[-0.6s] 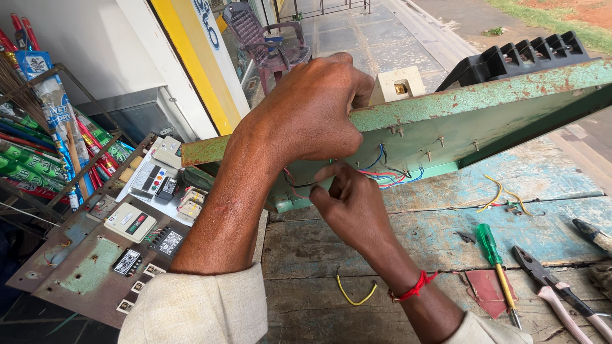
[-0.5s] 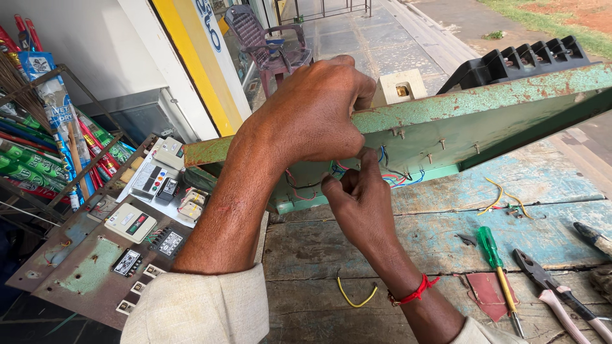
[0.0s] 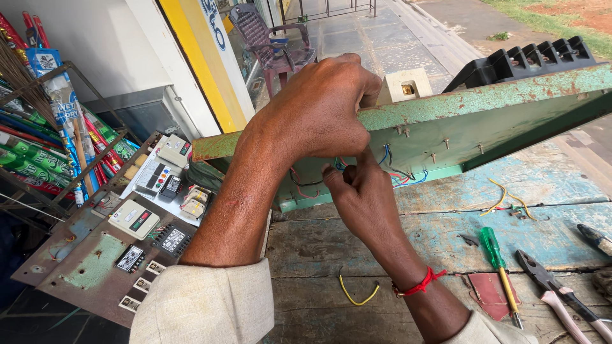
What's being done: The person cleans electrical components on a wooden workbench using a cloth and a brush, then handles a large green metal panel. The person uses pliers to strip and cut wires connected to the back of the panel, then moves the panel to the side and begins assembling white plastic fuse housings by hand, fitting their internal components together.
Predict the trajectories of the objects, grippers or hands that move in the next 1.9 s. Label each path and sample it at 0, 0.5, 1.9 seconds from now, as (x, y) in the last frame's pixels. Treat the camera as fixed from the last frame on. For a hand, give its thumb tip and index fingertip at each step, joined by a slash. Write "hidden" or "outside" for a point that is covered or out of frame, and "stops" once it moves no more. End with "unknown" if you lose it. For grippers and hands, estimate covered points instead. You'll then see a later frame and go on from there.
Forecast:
right hand: (332, 169)/(348, 164) (350, 143)/(338, 166) (356, 173)/(341, 166)

